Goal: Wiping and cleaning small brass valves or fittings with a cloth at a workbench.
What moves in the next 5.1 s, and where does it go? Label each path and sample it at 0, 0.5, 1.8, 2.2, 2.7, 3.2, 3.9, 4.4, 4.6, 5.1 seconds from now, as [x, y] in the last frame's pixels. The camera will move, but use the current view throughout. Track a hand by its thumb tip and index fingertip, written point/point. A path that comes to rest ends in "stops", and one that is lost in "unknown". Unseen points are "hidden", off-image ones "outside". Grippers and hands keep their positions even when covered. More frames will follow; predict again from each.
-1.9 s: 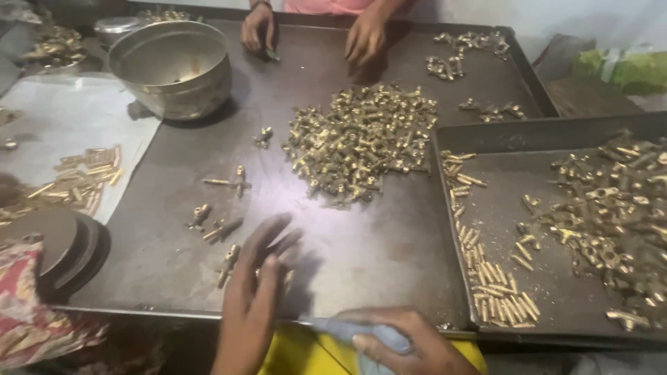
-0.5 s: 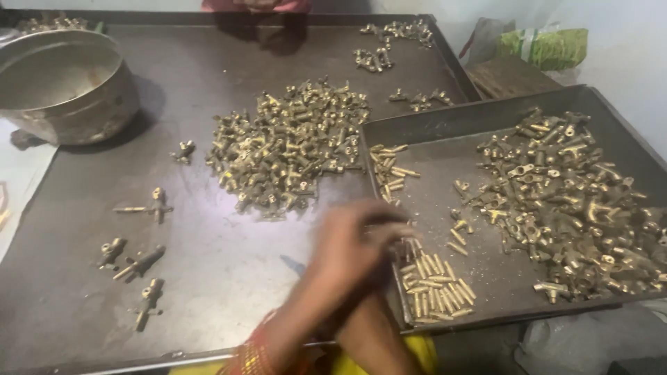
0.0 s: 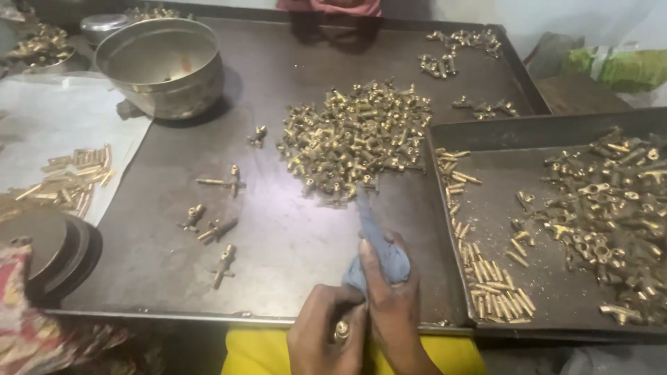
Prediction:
blue cloth wrapped on a pointed tool: [379, 258] [368, 270] [371, 305] [407, 265] [386, 283] [346, 246] [381, 287] [361, 320] [361, 341] [379, 317]
brass valve body: [341, 331] [323, 346] [346, 318] [328, 208] hidden hidden hidden hidden hidden hidden
brass valve body: [522, 233] [522, 233] [522, 233] [522, 233] [522, 233] [536, 213] [330, 244] [330, 276] [335, 288] [345, 277]
left hand: [360, 301]/[354, 294] [346, 314]/[338, 315] [325, 268]/[350, 254] [345, 208]/[336, 193] [478, 163]/[483, 143] [530, 217]/[538, 206] [317, 236]/[330, 220] [329, 231]/[344, 215] [350, 245]/[363, 225] [346, 249]/[358, 221]
right hand: [370, 247]/[365, 244] [348, 260]/[362, 245] [349, 326]/[354, 296] [380, 269]/[390, 250] [376, 294]/[385, 267] [387, 299]/[384, 270] [367, 286]/[360, 264] [354, 321]/[349, 288] [364, 329]/[340, 298] [372, 315]/[359, 289]

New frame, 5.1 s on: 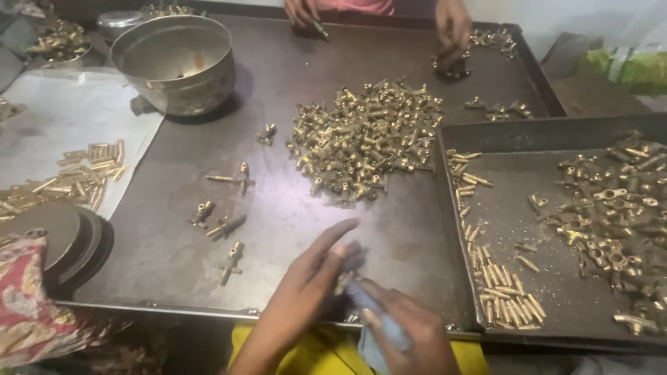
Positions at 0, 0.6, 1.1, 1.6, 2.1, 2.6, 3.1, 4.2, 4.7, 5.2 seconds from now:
blue cloth wrapped on a pointed tool: [379, 321] hidden hidden [344, 249] [391, 252] [379, 265] [360, 291] [358, 331] [406, 270] [374, 263]
brass valve body: [344, 281] hidden hidden [444, 216] [352, 326] [339, 347] [311, 309] [326, 284] [361, 274] hidden
small brass pin: [526, 247] [526, 247] [511, 231] [491, 209] hidden hidden hidden hidden hidden hidden
left hand: [344, 252]/[357, 223] [417, 237]/[449, 195] [527, 225]/[524, 224] [474, 216]/[480, 205] [369, 298]/[366, 299] [354, 308]/[352, 311] [333, 286]/[337, 290] [317, 274]/[326, 251] [363, 281]/[365, 259] [356, 120]/[346, 104]
right hand: [372, 319]/[359, 292] [382, 300]/[380, 268] unknown

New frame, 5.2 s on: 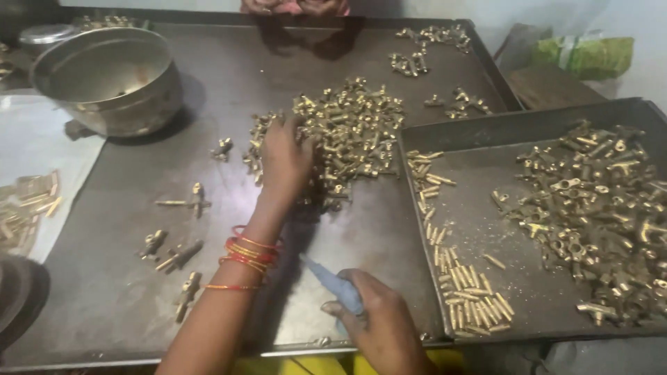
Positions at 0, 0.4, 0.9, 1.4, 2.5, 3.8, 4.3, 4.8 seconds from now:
blue cloth wrapped on a pointed tool: [342, 291] [306, 268] [308, 264] [349, 319] [328, 363] hidden hidden hidden
brass valve body: [500, 200] [443, 217] [358, 243] [255, 274] [267, 323] hidden hidden hidden
left hand: [317, 137]/[305, 120] [494, 201]/[500, 195] [447, 208]/[456, 188] [250, 275]/[256, 255] [269, 270]/[298, 253] [396, 253]/[424, 216] [465, 226]/[459, 223] [407, 252]/[411, 240]
right hand: [331, 306]/[344, 279] [353, 305]/[355, 265] [358, 304]/[354, 275] [339, 320]/[333, 296] [320, 348]/[314, 323] unknown

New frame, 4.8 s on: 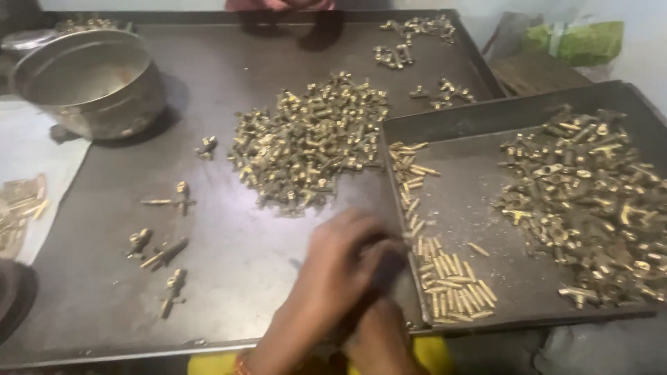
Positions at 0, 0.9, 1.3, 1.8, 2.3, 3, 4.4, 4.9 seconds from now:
blue cloth wrapped on a pointed tool: hidden [347, 281] [375, 286] [361, 313] [357, 331] [345, 343] [337, 308] [310, 283]
brass valve body: hidden outside [238, 363] hidden hidden [312, 357] hidden hidden
small brass pin: hidden [312, 340] [277, 316] [279, 331] [281, 346] hidden hidden hidden
left hand: [390, 250]/[393, 237] [297, 357]/[293, 361] [270, 332]/[259, 320] [287, 328]/[298, 316] [263, 311]/[277, 281] [285, 316]/[313, 294] [353, 176]/[353, 151] [519, 210]/[527, 209]
right hand: [357, 366]/[359, 328] [343, 269]/[346, 277] [357, 276]/[369, 271] [335, 326]/[332, 294] [335, 338]/[338, 311] [328, 361]/[324, 330] [336, 319]/[342, 287] [356, 331]/[353, 292]

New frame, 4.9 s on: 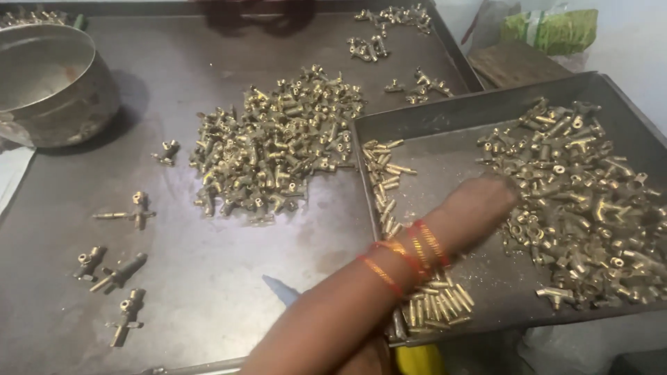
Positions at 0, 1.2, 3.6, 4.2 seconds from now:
blue cloth wrapped on a pointed tool: [281, 291] [326, 337] [283, 282] [336, 282]
brass valve body: hidden [254, 307] hidden [224, 373]
left hand: [491, 207]/[499, 206] [243, 323]/[223, 277] [441, 259]/[435, 259] [263, 343]/[256, 329]
right hand: [330, 338]/[327, 298] [307, 337]/[307, 301] outside/[311, 351] [327, 268]/[320, 259]

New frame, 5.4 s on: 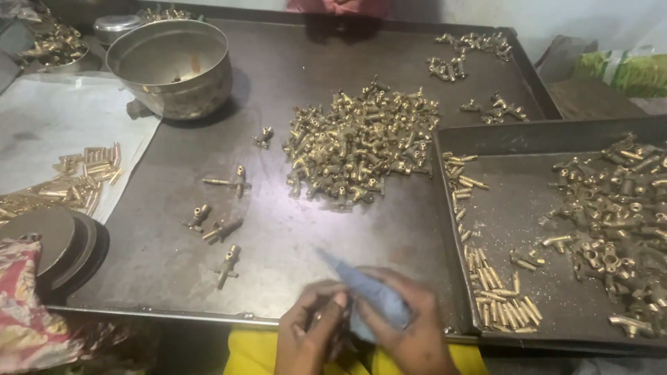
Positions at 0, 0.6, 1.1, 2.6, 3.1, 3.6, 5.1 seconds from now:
blue cloth wrapped on a pointed tool: [373, 297] [370, 308] [405, 287] [385, 280] [347, 256] [343, 257] [385, 336]
brass valve body: [339, 325] [339, 309] [361, 294] hidden hidden hidden hidden
left hand: [338, 300]/[342, 290] [323, 284]/[330, 259] [366, 303]/[373, 277] [338, 175]/[331, 148] [510, 233]/[525, 223] [551, 219]/[575, 161] [361, 245]/[371, 234]
right hand: [356, 309]/[351, 278] [350, 318]/[358, 298] [378, 302]/[378, 294] [376, 288]/[385, 265] [380, 324]/[385, 287] [379, 370]/[389, 341] [376, 317]/[355, 303]

